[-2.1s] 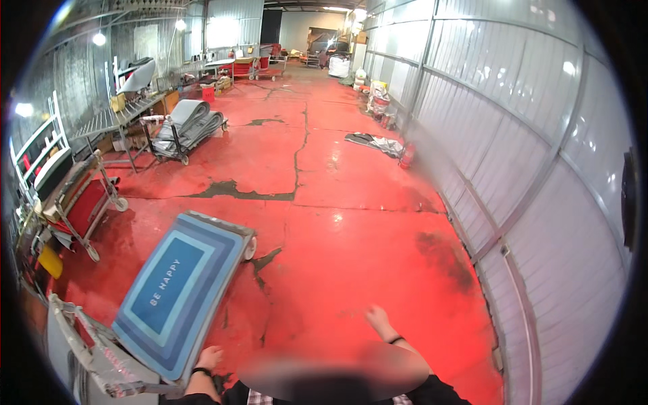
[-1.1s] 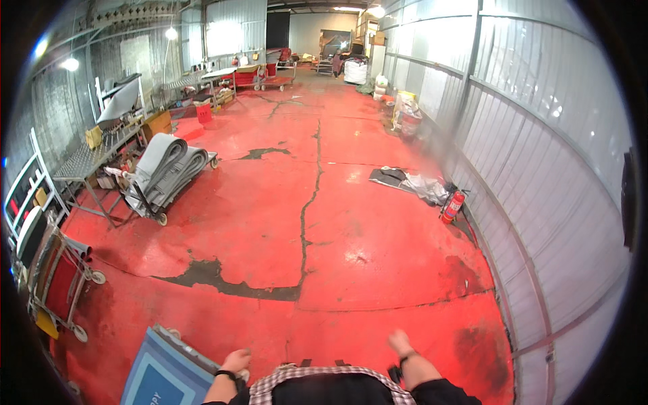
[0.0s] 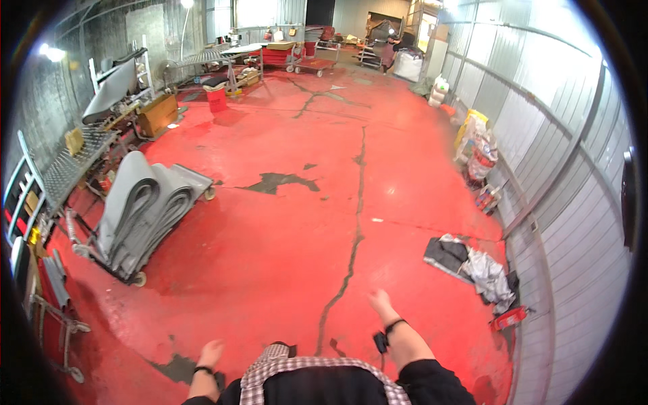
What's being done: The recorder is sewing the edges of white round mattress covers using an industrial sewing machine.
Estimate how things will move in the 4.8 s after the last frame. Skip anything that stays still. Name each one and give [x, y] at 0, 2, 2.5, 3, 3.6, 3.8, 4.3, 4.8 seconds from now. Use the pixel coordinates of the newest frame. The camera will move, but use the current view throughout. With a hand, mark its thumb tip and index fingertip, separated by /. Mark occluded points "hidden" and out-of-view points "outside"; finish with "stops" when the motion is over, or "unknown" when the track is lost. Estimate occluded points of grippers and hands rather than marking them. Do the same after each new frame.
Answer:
left hand: [222, 349]/[220, 343] [264, 117]/[263, 120] [261, 118]/[260, 120] [265, 90]/[264, 92] [260, 73]/[260, 75] [265, 60]/[263, 62] [259, 54]/[257, 58] [254, 54]/[254, 55]
right hand: [365, 298]/[368, 296] [346, 128]/[346, 130] [337, 120]/[338, 120] [318, 91]/[320, 92] [308, 84]/[309, 84] [318, 88]/[319, 87] [280, 52]/[279, 53] [283, 56]/[283, 57]

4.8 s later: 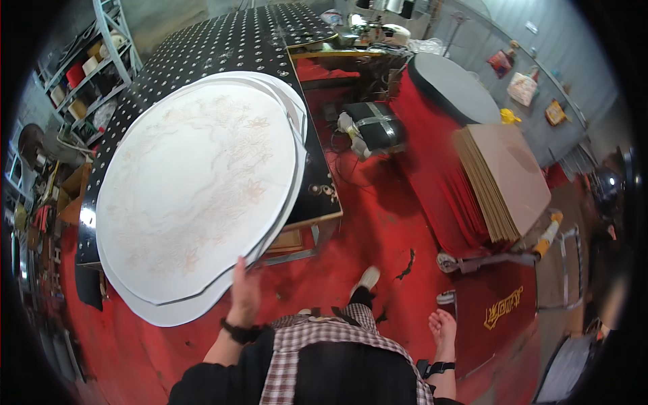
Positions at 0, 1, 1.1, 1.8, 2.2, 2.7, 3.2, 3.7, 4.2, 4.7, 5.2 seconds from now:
white round floral mat: [195, 189] [172, 177] [168, 176] [193, 74] [257, 73] [251, 91] [258, 74] [267, 83] [275, 60] stops
small dark green thread snips: hidden [306, 40] [306, 40] [306, 40] [301, 42] [331, 46] [350, 62] [348, 48] [356, 64] [375, 71] [373, 73]
left hand: [239, 259]/[248, 251] [225, 186]/[213, 187] [215, 192]/[205, 196] [212, 33]/[209, 37] [271, 22]/[270, 27] [269, 93]/[257, 94] [291, 79]/[280, 79] [299, 87]/[287, 87] [306, 38]/[301, 30] [344, 38]/[343, 37] [329, 29]/[330, 30]
right hand: [441, 313]/[439, 310] [385, 109]/[381, 111] [382, 107]/[379, 109] [330, 34]/[328, 35] [310, 45]/[304, 41] [335, 46]/[330, 45] [352, 64]/[347, 64] [344, 46]/[338, 48] [352, 64]/[350, 66] [369, 72]/[367, 74] [368, 74]/[366, 76]

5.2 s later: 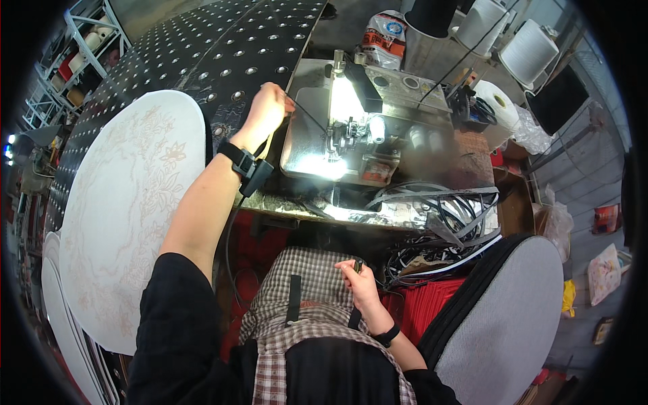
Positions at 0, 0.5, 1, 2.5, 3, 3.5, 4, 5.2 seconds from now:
small dark green thread snips: [357, 266] [355, 268] [342, 267] [335, 272] [498, 213] hidden hidden hidden
dark stitched thread chain: [307, 114] [305, 127] [305, 133] [303, 131] [309, 139] hidden hidden hidden
left hand: [284, 92]/[287, 95] [280, 117]/[279, 118] [282, 97]/[284, 102] [261, 92]/[262, 94] [301, 142]/[298, 134] [291, 158]/[291, 154] [263, 164]/[261, 157] unknown
right hand: [344, 265]/[337, 267] [341, 267]/[335, 269] [336, 267]/[328, 268] [327, 271]/[323, 273] [482, 197]/[476, 196] [524, 130]/[521, 126] [489, 121]/[495, 116] [478, 121]/[493, 109]

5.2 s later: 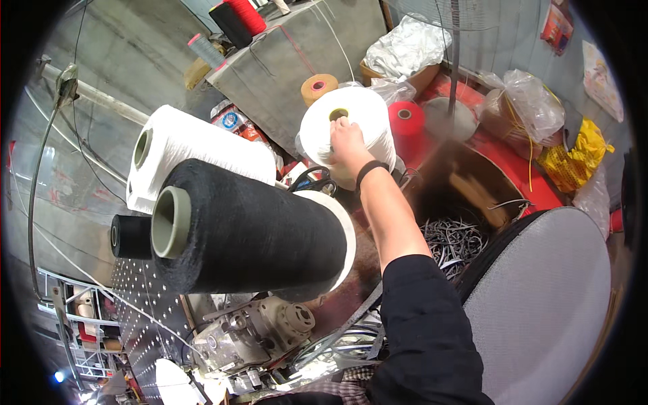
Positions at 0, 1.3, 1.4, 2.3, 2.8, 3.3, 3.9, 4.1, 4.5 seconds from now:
small dark green thread snips: hidden hidden [349, 198] outside [304, 404] [308, 397] [312, 398] [312, 395] [313, 392]
right hand: [336, 161]/[337, 124] [325, 193]/[335, 181] [334, 199]/[341, 195] outside [299, 403]/[297, 399] [303, 397]/[299, 393] [307, 396]/[304, 393] stops

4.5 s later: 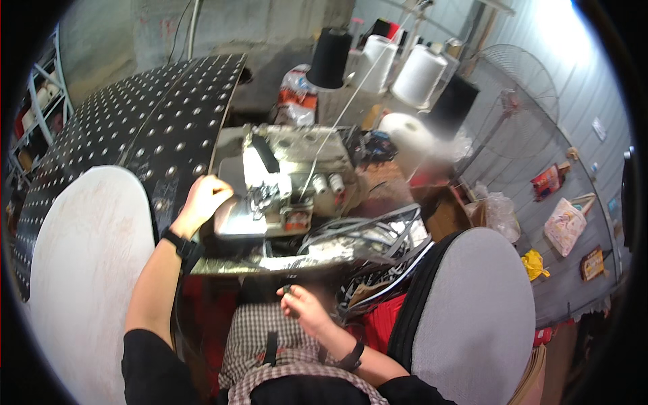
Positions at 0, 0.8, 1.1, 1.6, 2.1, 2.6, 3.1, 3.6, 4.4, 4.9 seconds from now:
white round floral mat: [91, 281] [91, 281] [91, 281] [91, 281] [91, 281] [91, 281] [91, 281] [91, 281] [91, 281] [102, 303]
small dark green thread snips: [288, 297] [298, 283] [301, 291] [310, 295] [307, 297] [304, 295] [287, 280] [247, 250] [297, 279] [178, 291]
dark stitched thread chain: [241, 196] [237, 187] [235, 188] [238, 181] [233, 180] [228, 177] [218, 208] [226, 259] hidden hidden
left hand: [229, 195]/[228, 193] [219, 181]/[219, 181] [216, 180]/[216, 180] [217, 167]/[218, 167] [209, 167]/[213, 167] [196, 162]/[198, 161] [162, 218]/[166, 221] [214, 292]/[217, 294] [211, 376]/[212, 373] outside/[121, 400]
right hand: [285, 296]/[279, 294] [293, 282]/[289, 278] [296, 289]/[290, 286] [304, 288]/[300, 284] [306, 289]/[299, 286] [304, 287]/[295, 283] [286, 256]/[277, 279] [245, 233]/[242, 250] [284, 271]/[288, 278] [167, 297]/[162, 275]

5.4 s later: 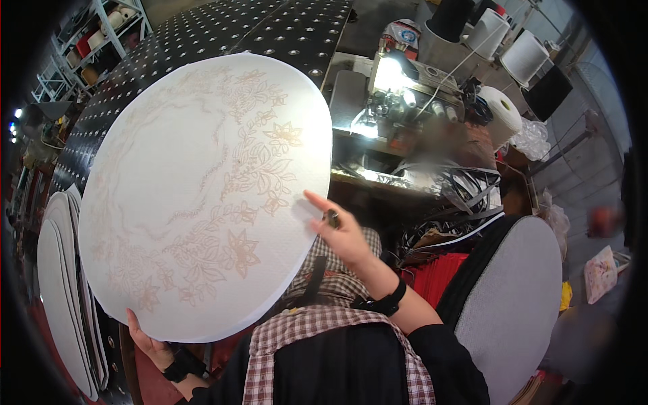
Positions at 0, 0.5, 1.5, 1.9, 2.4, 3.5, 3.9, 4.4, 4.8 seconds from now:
white round floral mat: [205, 197] [204, 192] [236, 162] [241, 149] [239, 145] [241, 142] stops
small dark green thread snips: [332, 219] [341, 105] [361, 189] [355, 187] [352, 183] [359, 184] [355, 186] [354, 191] [359, 187]
left hand: [128, 307]/[135, 290] [125, 306]/[134, 290] [155, 254]/[161, 240] [169, 244]/[175, 230] [175, 244]/[183, 232] [157, 238]/[165, 227] [168, 241]/[172, 231] [176, 243]/[180, 233] [165, 240]/[170, 230]
right hand: [314, 215]/[310, 191] [332, 110]/[335, 94] [342, 180]/[350, 159] [334, 187]/[343, 163] [332, 182]/[341, 159] [338, 182]/[348, 160] [333, 188]/[347, 161] [332, 192]/[346, 164] [337, 186]/[350, 160]

